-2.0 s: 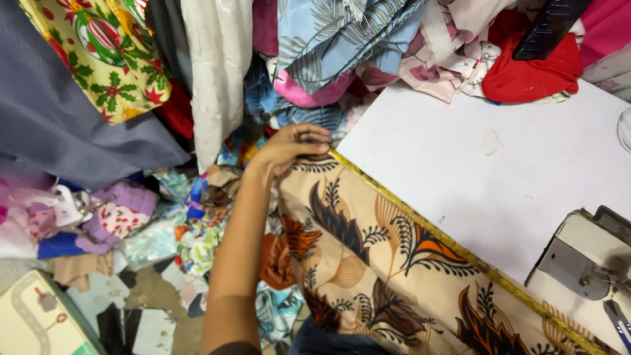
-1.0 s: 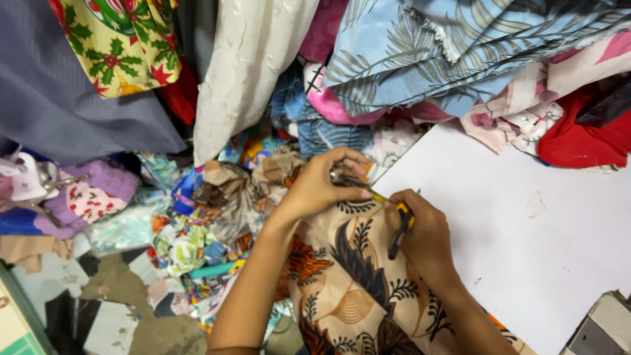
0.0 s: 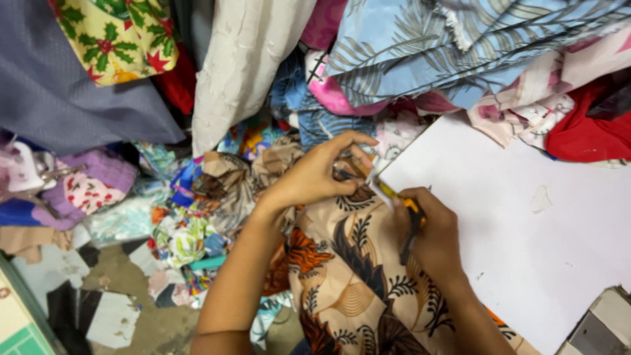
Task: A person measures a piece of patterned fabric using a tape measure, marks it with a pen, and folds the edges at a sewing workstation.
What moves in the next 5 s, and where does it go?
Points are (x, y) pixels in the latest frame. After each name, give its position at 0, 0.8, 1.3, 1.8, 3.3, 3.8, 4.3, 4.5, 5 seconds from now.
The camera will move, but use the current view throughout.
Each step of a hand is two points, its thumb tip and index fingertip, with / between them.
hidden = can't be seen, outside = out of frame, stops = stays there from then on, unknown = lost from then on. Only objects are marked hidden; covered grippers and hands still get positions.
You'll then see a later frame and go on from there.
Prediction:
beige leaf-patterned fabric: (360, 271) outside outside outside outside (512, 351) (513, 351) (514, 352) (535, 347)
yellow tape measure: (411, 210) outside stops
black pen: (407, 245) (518, 343) outside outside (531, 309) (535, 307) (539, 306) (536, 305) (545, 304)
left hand: (360, 188)/(378, 145) (361, 201)/(360, 190) outside/(484, 345) (511, 288)/(537, 274) (474, 268)/(484, 216) (471, 267)/(484, 217) (472, 265)/(484, 219) (472, 266)/(485, 219) (493, 270)/(510, 257)
right hand: (395, 199)/(398, 199) (512, 312)/(511, 296) outside outside (494, 259)/(499, 287) (495, 257)/(498, 285) (501, 254)/(502, 281) (500, 249)/(500, 275) (531, 264)/(534, 264)

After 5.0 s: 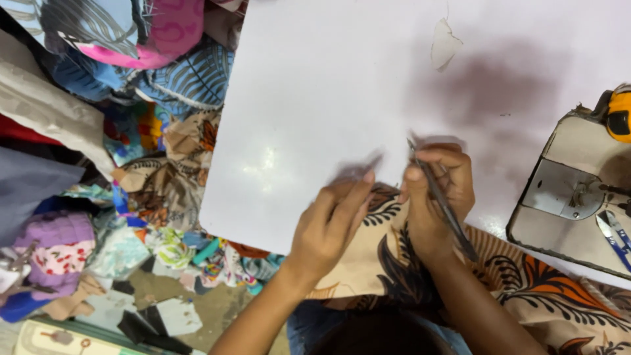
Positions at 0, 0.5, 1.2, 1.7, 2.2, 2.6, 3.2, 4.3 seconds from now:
beige leaf-patterned fabric: (429, 276) (421, 269) (421, 270) (424, 272) (422, 273) (421, 279) (417, 278) (411, 279)
black pen: (444, 205) (436, 208) (438, 209) (444, 207) (448, 214) (445, 220) (452, 224) (438, 223)
left hand: (369, 195)/(375, 174) (353, 206)/(369, 196) (363, 195)/(364, 186) (357, 196)/(349, 190) (340, 203)/(348, 209) (347, 216)/(353, 214) (343, 215)/(348, 220) (343, 213)/(346, 220)
right hand: (416, 161)/(425, 154) (398, 174)/(401, 168) (398, 174)/(399, 173) (417, 165)/(411, 161) (446, 167)/(414, 153) (437, 173)/(402, 169) (376, 207)/(389, 215) (372, 202)/(387, 219)

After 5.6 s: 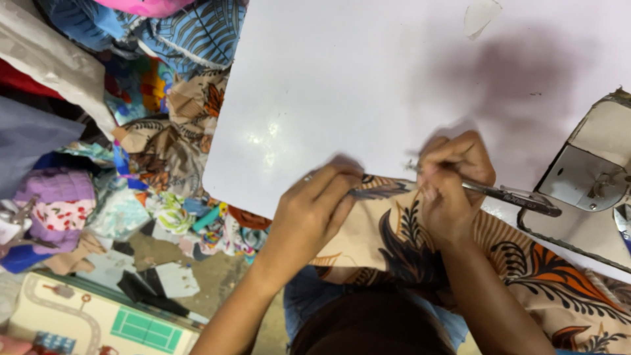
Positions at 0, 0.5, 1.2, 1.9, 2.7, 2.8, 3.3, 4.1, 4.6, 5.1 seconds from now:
beige leaf-patterned fabric: (429, 256) (430, 259) (438, 265) (500, 304) (487, 289) (500, 292) (519, 316) (533, 311) (526, 304) (524, 305)
black pen: (493, 192) (464, 197) (462, 190) (515, 251) hidden hidden hidden hidden hidden hidden
blue thread snips: (625, 235) (625, 235) (625, 235) (625, 235) (625, 235) (625, 235) (625, 235) (625, 235) outside outside
left hand: (363, 187)/(363, 186) (375, 158)/(356, 155) (382, 163)/(361, 151) (383, 168)/(381, 160) (390, 179)/(388, 163) (391, 182)/(388, 167) (393, 199)/(389, 181) (360, 190)/(365, 187) (375, 194)/(367, 196) (364, 194)/(361, 196)
right hand: (429, 159)/(432, 159) (396, 163)/(399, 169) (405, 154)/(403, 161) (500, 265)/(506, 248) outside outside outside outside outside outside

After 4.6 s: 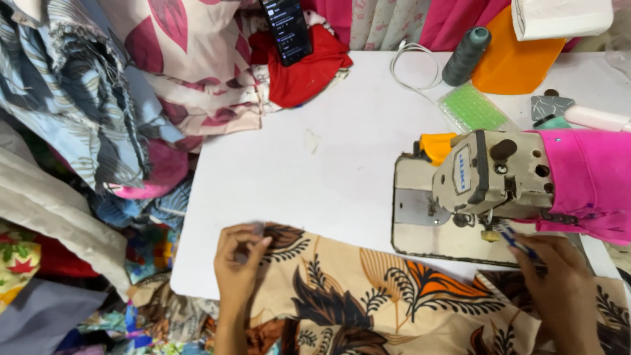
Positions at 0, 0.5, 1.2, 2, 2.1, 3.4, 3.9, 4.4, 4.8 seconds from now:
beige leaf-patterned fabric: (404, 296) (402, 297) (404, 295) (400, 308) (395, 311) (318, 338) outside outside (323, 331)
left hand: (266, 239)/(259, 240) (257, 240)/(259, 243) (247, 234)/(252, 227) (276, 251)/(290, 240) (284, 259)/(284, 234) (76, 288)/(69, 287) unknown
right hand: (515, 248)/(520, 236) (546, 260)/(527, 262) outside/(558, 275) (388, 284)/(382, 273) (367, 275)/(362, 264) outside outside (410, 326)/(413, 322) (426, 337)/(429, 320)

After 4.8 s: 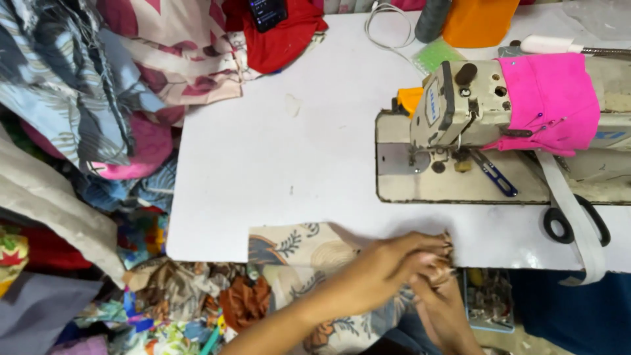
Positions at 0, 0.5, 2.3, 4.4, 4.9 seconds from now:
beige leaf-patterned fabric: (315, 276) (322, 308) (260, 251) (282, 225) (268, 217)
left hand: (429, 261)/(446, 248) (326, 287)/(338, 273) outside (255, 138)/(239, 119) (252, 137)/(236, 119)
right hand: (410, 276)/(411, 261) (384, 279)/(360, 262) (395, 181)/(387, 179) unknown

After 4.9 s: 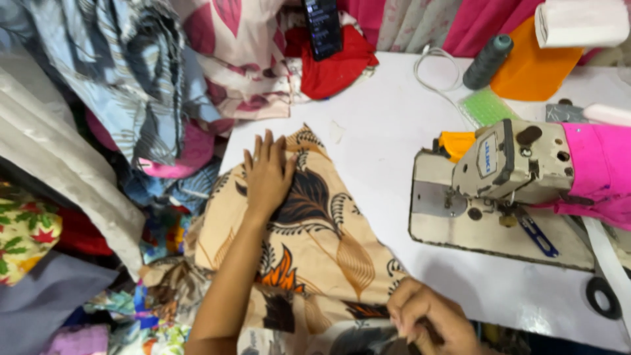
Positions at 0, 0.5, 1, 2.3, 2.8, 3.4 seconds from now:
beige leaf-patterned fabric: (306, 242) (307, 239) (302, 237) (309, 233) (309, 236) (304, 229)
left hand: (294, 157)/(282, 138) (299, 163)/(287, 140) (296, 142)/(289, 134) (284, 140)/(294, 128) (270, 127)/(267, 123) (213, 111)/(216, 102)
right hand: (413, 325)/(408, 335) (380, 348)/(380, 350) (410, 290)/(407, 292) (404, 332)/(427, 340) (407, 335)/(413, 328) (413, 330)/(431, 307)

